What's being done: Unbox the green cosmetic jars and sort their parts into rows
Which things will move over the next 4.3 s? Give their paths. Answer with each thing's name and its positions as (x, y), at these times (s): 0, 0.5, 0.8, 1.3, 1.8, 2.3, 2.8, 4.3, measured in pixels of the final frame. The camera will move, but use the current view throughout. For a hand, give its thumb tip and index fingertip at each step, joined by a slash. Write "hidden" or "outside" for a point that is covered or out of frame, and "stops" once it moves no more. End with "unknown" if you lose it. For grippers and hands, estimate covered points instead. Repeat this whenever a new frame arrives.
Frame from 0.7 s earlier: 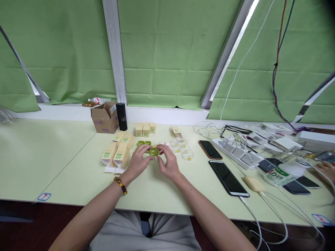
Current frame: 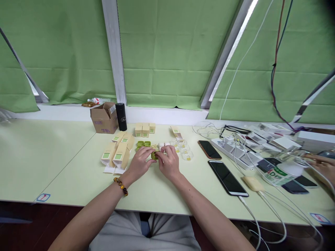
green jar lid: (154, 155) (155, 155) (155, 154) (151, 149) (146, 145) (142, 143) (145, 152) (148, 156)
left hand: (155, 159)/(157, 150) (155, 158)/(157, 150) (155, 157)/(155, 149) (151, 154)/(150, 145) (143, 144)/(142, 143) (138, 141)/(143, 145) (147, 151)/(148, 153) (147, 157)/(146, 158)
right hand: (160, 154)/(155, 154) (160, 154)/(156, 156) (160, 154)/(156, 156) (163, 154)/(158, 154) (163, 151)/(160, 153) (161, 154)/(158, 155) (159, 152)/(158, 154) (176, 145)/(173, 145)

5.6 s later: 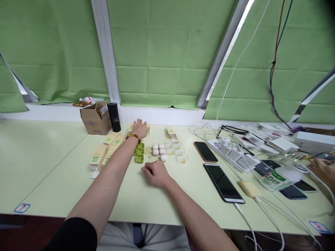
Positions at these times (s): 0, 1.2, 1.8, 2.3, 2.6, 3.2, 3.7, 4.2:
cream carton with green label: (147, 129) (146, 157) (144, 156) (141, 152) (141, 154) (145, 156) stops
left hand: (145, 132)/(146, 125) (141, 151)/(138, 147) (141, 156)/(146, 149) (139, 158)/(139, 152) (139, 160)/(143, 158) (142, 161)/(145, 156) (142, 162)/(146, 155) (142, 161)/(143, 152)
right hand: (144, 168)/(148, 175) (141, 166)/(150, 147) (147, 165)/(154, 148) (151, 160)/(153, 149) (150, 162)/(151, 152) (150, 161)/(152, 149) (151, 160)/(151, 147) (160, 154)/(165, 145)

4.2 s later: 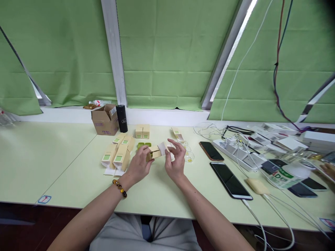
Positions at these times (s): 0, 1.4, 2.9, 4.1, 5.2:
cream carton with green label: (154, 153) (153, 156) (145, 142) (155, 146) (155, 146)
left hand: (151, 159)/(152, 150) (148, 159)/(159, 150) (139, 144)/(141, 139) (151, 157)/(150, 141) (154, 158)/(150, 142)
right hand: (168, 151)/(173, 143) (159, 155)/(157, 155) (154, 164)/(153, 164) (159, 151)/(156, 147) (158, 152)/(157, 147)

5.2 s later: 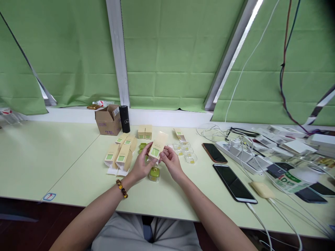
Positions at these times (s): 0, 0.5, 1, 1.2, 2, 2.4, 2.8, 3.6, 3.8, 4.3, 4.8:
cream carton with green label: (158, 146) (158, 146) (157, 147) (158, 148) (159, 147) (156, 157) (162, 146) (166, 132) (168, 133) (171, 134) (172, 134)
left hand: (156, 159)/(152, 142) (155, 159)/(153, 143) (156, 157)/(152, 143) (158, 160)/(152, 143) (151, 152)/(149, 144) (150, 153)/(150, 146) (153, 151)/(152, 153) (165, 130)/(164, 134) (168, 132)/(165, 134) (173, 134)/(171, 132) unknown
right hand: (161, 152)/(160, 147) (161, 152)/(160, 147) (162, 151)/(158, 150) (163, 149)/(159, 148) (166, 154)/(166, 154) (164, 159)/(164, 162) (167, 153)/(175, 145) (167, 159)/(164, 159) stops

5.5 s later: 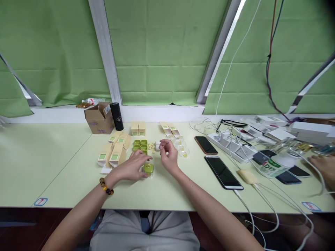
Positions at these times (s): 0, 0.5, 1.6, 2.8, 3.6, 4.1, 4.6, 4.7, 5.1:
green jar lid with white insert: (149, 167) (148, 144) (147, 150) (150, 148) (147, 150) (139, 144) stops
clear jar base: (149, 174) (153, 147) (153, 150) (150, 154) (152, 151) (159, 147) (172, 137) (175, 143) (179, 153)
left hand: (148, 175)/(153, 161) (150, 145)/(150, 147) (150, 154)/(150, 143) (148, 151)/(145, 147) (145, 148)/(145, 150) (135, 141)/(135, 143) stops
right hand: (161, 146)/(161, 143) (156, 153)/(157, 144) (153, 154)/(156, 145) (153, 154)/(150, 148) (149, 157)/(150, 145) (156, 152)/(160, 142) (175, 140)/(176, 141) (177, 146)/(177, 147) (179, 155)/(176, 156)

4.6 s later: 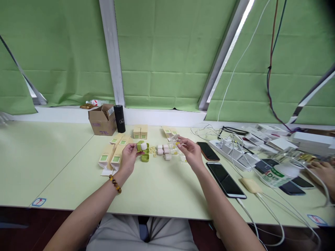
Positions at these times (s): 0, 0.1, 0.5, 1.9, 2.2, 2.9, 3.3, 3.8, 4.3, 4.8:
green jar lid with white insert: (141, 146) (141, 146) (142, 146) (147, 150) (147, 151) (151, 153) (151, 152) (151, 150) (151, 153) (151, 154)
clear jar base: (175, 142) (177, 148) (181, 158) hidden (176, 158) stops
left hand: (138, 144)/(137, 146) (138, 144)/(137, 147) (139, 144)/(138, 147) (146, 150)/(144, 149) (148, 153)/(146, 150) (151, 155)/(148, 149) (154, 159)/(150, 148) (151, 154)/(150, 146) (151, 156)/(153, 148) (151, 156)/(154, 149)
right hand: (177, 145)/(178, 146) (179, 150)/(179, 152) (180, 159)/(177, 161) (167, 156)/(166, 144) (147, 157)/(148, 145) (152, 159)/(153, 148) (154, 155)/(156, 146) (155, 151)/(156, 147) (154, 157)/(150, 148) (154, 158)/(149, 150)

